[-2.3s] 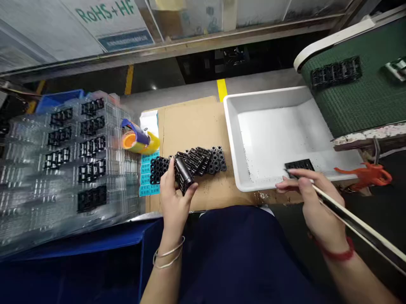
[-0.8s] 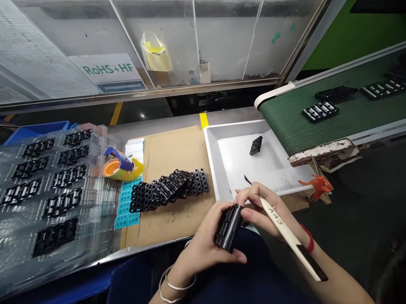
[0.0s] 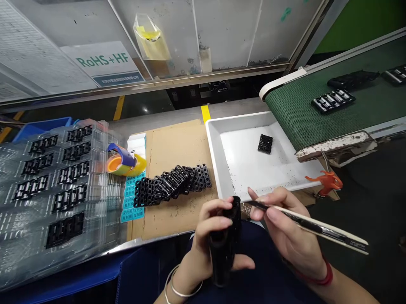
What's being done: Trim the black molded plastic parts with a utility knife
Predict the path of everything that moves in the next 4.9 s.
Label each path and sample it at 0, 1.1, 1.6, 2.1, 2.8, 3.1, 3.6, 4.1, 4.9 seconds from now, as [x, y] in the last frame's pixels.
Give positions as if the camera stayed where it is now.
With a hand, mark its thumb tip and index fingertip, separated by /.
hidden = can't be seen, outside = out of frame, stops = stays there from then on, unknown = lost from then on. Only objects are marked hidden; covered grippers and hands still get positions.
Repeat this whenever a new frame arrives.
cream-handled utility knife: [310, 224] [305, 232] [308, 237] [302, 225] [289, 268] [288, 267] [287, 227] [279, 247] [293, 149]
black molded plastic part: [225, 241] hidden hidden [216, 245] [209, 243] [209, 244] [207, 230] [200, 221] hidden
right hand: [268, 209]/[264, 206] [264, 232]/[263, 238] [266, 227]/[263, 233] [269, 219]/[270, 226] [247, 240]/[242, 256] [246, 241]/[242, 252] [230, 231]/[236, 237] [233, 221]/[223, 217] [286, 130]/[286, 129]

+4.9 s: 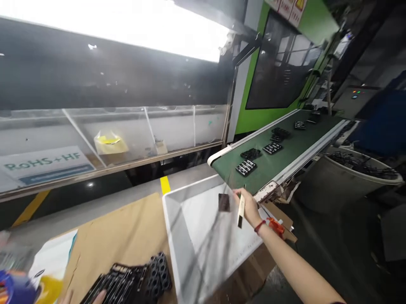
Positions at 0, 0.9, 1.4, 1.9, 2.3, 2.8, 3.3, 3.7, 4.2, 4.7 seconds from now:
cream-handled utility knife: [242, 208] outside outside outside outside outside outside outside outside [222, 296]
black molded plastic part: [246, 167] outside outside outside outside outside outside outside outside outside
right hand: [231, 193]/[232, 192] [204, 302]/outside outside outside outside outside outside outside outside outside

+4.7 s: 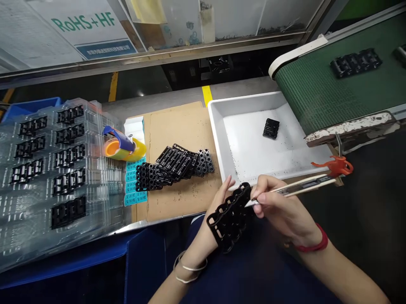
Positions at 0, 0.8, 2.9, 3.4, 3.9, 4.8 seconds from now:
cream-handled utility knife: [293, 189] [314, 251] [287, 180] [267, 138] [256, 139] [299, 214]
black molded plastic part: [271, 128] [271, 128] [271, 128] [269, 126] [239, 138] [238, 214]
black molded plastic part: [230, 217] [225, 232] [148, 173] [145, 176] stops
left hand: [244, 209]/[230, 178] [241, 244]/[241, 200] [146, 170]/[134, 170] unknown
right hand: [253, 195]/[259, 199] [247, 225]/[247, 234] [268, 157]/[261, 157] [265, 131]/[269, 129] [242, 132]/[243, 135] [241, 191]/[263, 192]

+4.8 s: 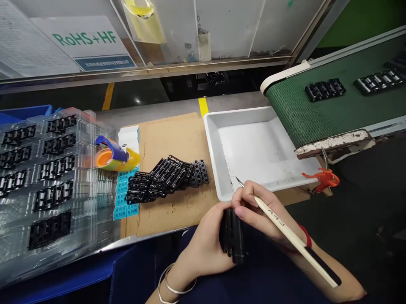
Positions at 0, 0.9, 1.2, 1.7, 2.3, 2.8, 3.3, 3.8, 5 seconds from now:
cream-handled utility knife: [289, 234] [307, 247] [306, 254] [309, 252] [308, 259] [306, 252] [303, 251] [304, 268] [319, 248]
black molded plastic part: [232, 234] [229, 258] [230, 263] [231, 264] [231, 267] [230, 265] [209, 241] [213, 252] [188, 255]
left hand: [237, 245]/[240, 211] [252, 268]/[241, 223] [247, 265]/[241, 226] [249, 266]/[243, 229] [247, 267]/[244, 230] [251, 268]/[243, 225] [191, 237]/[220, 228] [194, 243]/[220, 229] [193, 289]/[201, 207]
right hand: [234, 210]/[256, 210] [254, 231]/[256, 233] [255, 238]/[258, 244] [255, 240]/[261, 244] [260, 243]/[263, 249] [260, 240]/[262, 244] [255, 223]/[261, 227] [252, 235]/[257, 240] [288, 201]/[270, 205]

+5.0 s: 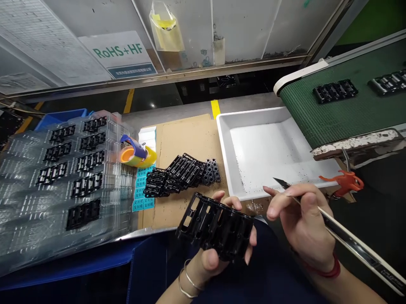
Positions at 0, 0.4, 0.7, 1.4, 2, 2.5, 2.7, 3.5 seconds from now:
cream-handled utility knife: [343, 238] [313, 237] [329, 248] [295, 206] [286, 202] [285, 204] [285, 204] [284, 266]
black molded plastic part: [216, 227] [247, 215] [226, 219] [231, 210] [238, 214] [238, 217] [235, 216] [220, 210]
left hand: [215, 264]/[219, 195] [241, 226]/[237, 190] [214, 247]/[218, 179] [210, 191]/[256, 191] [220, 192]/[269, 214] [221, 195]/[269, 219] [217, 193]/[265, 212] [202, 216]/[239, 208]
right hand: [307, 193]/[289, 196] [256, 200]/[274, 203] [271, 211]/[278, 216] [262, 203]/[268, 215] [255, 199]/[257, 219] [255, 201]/[259, 222] [257, 197]/[262, 218] [253, 243]/[245, 244]

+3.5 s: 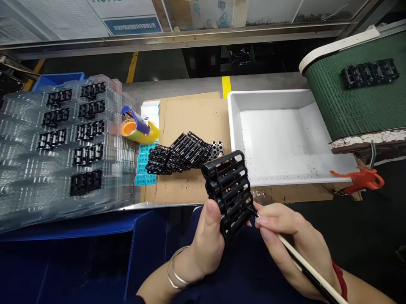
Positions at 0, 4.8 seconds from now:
cream-handled utility knife: [299, 260] [400, 117]
black molded plastic part: [370, 73] [333, 111]
left hand: [209, 197]/[248, 193] [278, 176]/[256, 152]
right hand: [262, 230]/[256, 232] [357, 120]/[347, 112]

